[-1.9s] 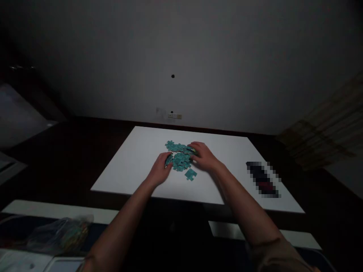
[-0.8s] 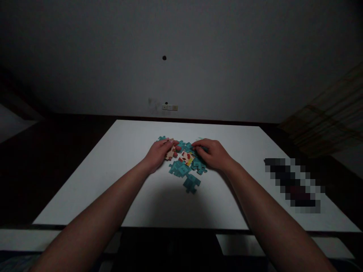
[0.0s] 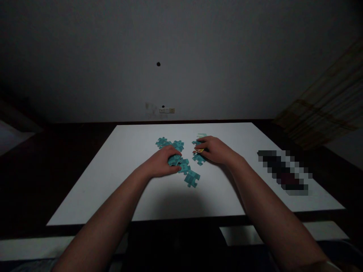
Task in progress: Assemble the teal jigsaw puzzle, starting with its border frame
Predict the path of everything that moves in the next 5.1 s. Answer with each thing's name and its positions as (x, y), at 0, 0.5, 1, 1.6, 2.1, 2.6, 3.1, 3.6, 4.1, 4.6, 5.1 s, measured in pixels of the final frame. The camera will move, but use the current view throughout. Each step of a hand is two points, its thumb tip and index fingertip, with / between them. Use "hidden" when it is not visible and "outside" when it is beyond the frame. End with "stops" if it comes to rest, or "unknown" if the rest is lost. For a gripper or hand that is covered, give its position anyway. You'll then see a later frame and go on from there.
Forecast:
pile of teal puzzle pieces: (181, 159) (183, 160) (184, 159) (183, 159) (184, 158) (189, 154) (192, 153) (189, 155) stops
left hand: (179, 168)/(182, 158) (169, 166)/(181, 156) (171, 162)/(179, 157) (173, 152)/(178, 150) (175, 153)/(171, 141) (184, 160)/(181, 145) (185, 153)/(182, 141) (177, 150)/(181, 147) (171, 143)/(172, 137) (175, 148)/(174, 142) (173, 148)/(174, 142)
right hand: (197, 151)/(194, 151) (196, 144)/(191, 143) (197, 148)/(188, 144) (197, 145)/(189, 136) (196, 146)/(191, 145) (198, 147)/(197, 139) (204, 149)/(199, 143) (204, 138)/(201, 134) (205, 145)/(199, 139) (207, 141)/(205, 138) (203, 146)/(199, 145)

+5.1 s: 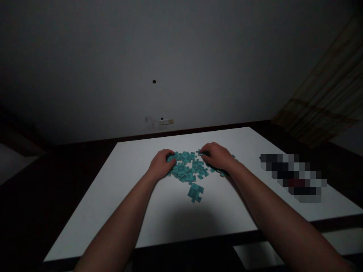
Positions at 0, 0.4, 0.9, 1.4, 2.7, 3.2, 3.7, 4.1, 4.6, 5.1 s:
brown, yellow and orange puzzle piece: hidden hidden hidden (173, 161) (167, 159) (172, 179) stops
small stack of colorful puzzle pieces: hidden hidden hidden (173, 161) (168, 160) (167, 160) (167, 159) (168, 159) (164, 151) (168, 147)
left hand: (174, 160)/(174, 154) (175, 159)/(176, 154) (189, 187)/(187, 158) (183, 160)/(185, 161) (168, 147)/(173, 158) (165, 143)/(172, 160) (160, 141)/(172, 159) (161, 141)/(174, 159) (164, 141)/(165, 144) (171, 151)/(167, 141)

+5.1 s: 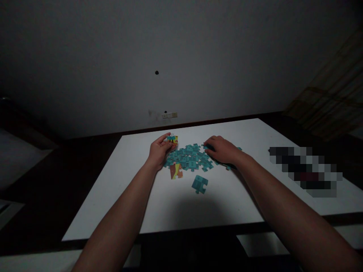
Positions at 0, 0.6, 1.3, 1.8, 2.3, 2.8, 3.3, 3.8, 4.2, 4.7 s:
pile of teal puzzle pieces: (192, 158) (192, 158) (192, 158) (192, 158) (194, 157) (208, 156) (211, 156) (219, 155) (227, 154) (217, 155)
left hand: (174, 144)/(171, 134) (176, 149)/(179, 142) (181, 167)/(181, 156) (180, 172)/(175, 167) (178, 169)/(174, 143) (201, 170)/(194, 147) (199, 169)/(190, 146) (214, 167)/(204, 147) (215, 153)/(207, 139) (198, 166)/(193, 151)
right hand: (206, 150)/(204, 146) (206, 150)/(203, 146) (212, 148)/(205, 139) (212, 147)/(207, 141) (220, 139)/(217, 138) (226, 136)/(224, 131) (254, 237)/(241, 216) (267, 235)/(254, 222) (244, 183)/(232, 177) (198, 139)/(196, 140)

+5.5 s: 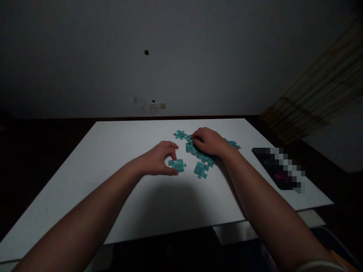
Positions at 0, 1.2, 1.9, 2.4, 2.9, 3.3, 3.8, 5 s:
teal corner puzzle piece: (201, 170) (200, 176) (202, 181) stops
teal edge puzzle piece: (177, 165) hidden (178, 173) (178, 184) (178, 188) stops
teal edge puzzle piece: hidden hidden hidden (189, 146) (186, 150) (181, 163) (172, 160) (170, 163)
left hand: (175, 175)/(173, 162) (190, 190)/(195, 180) (180, 164)/(180, 155) (177, 188)/(176, 177) (172, 154)/(169, 154) (168, 152)/(170, 148) (164, 151)/(171, 149) (172, 162)/(169, 160)
right hand: (195, 140)/(191, 140) (198, 136)/(194, 137) (190, 146)/(186, 140) (188, 154)/(186, 142) (191, 157)/(183, 146) (190, 165)/(171, 165) (182, 162)/(169, 155) (199, 130)/(196, 129)

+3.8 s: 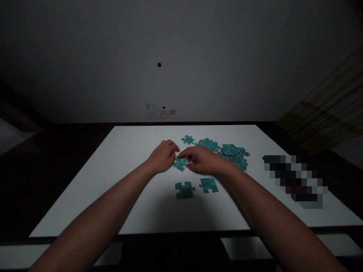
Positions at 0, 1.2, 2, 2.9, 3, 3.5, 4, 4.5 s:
teal puzzle piece: (188, 140) (188, 140) (188, 140) (171, 139) (171, 139) (173, 139) (173, 141) (155, 139)
teal puzzle piece: hidden (205, 139) (214, 134) (187, 139) (187, 139) (184, 139) (173, 140) (155, 139)
left hand: (173, 154)/(179, 153) (180, 165)/(177, 163) (181, 162)/(178, 160) (172, 138)/(168, 138) (172, 139)/(168, 138) (173, 140)/(171, 139) (175, 141)/(171, 138) (153, 138)/(152, 136)
right hand: (190, 165)/(177, 158) (207, 136)/(204, 134) (220, 133)/(216, 128) (184, 143)/(188, 139) (185, 143)/(188, 139) (185, 139)/(186, 133) (192, 132)/(190, 134) (207, 145)/(206, 140)

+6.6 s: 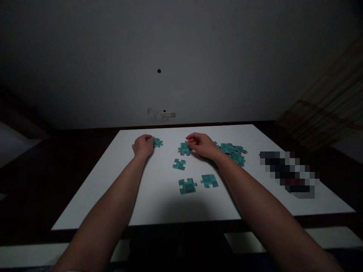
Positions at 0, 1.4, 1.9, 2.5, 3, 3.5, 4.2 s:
teal puzzle piece: (185, 149) (204, 153) (193, 148) (157, 136) (154, 140) (156, 142) hidden
teal puzzle piece: hidden hidden hidden (203, 145) (202, 143) (200, 138) (162, 138)
left hand: (153, 139)/(152, 138) (152, 141)/(151, 140) (168, 139)/(169, 136) (155, 134)/(153, 132) (151, 141)/(147, 137) (152, 142)/(148, 140) (160, 135)/(159, 131)
right hand: (188, 146)/(185, 141) (206, 158)/(208, 151) (199, 149)/(197, 147) (214, 135)/(209, 135) (207, 141)/(207, 141) (203, 135)/(204, 137) (207, 127)/(203, 131)

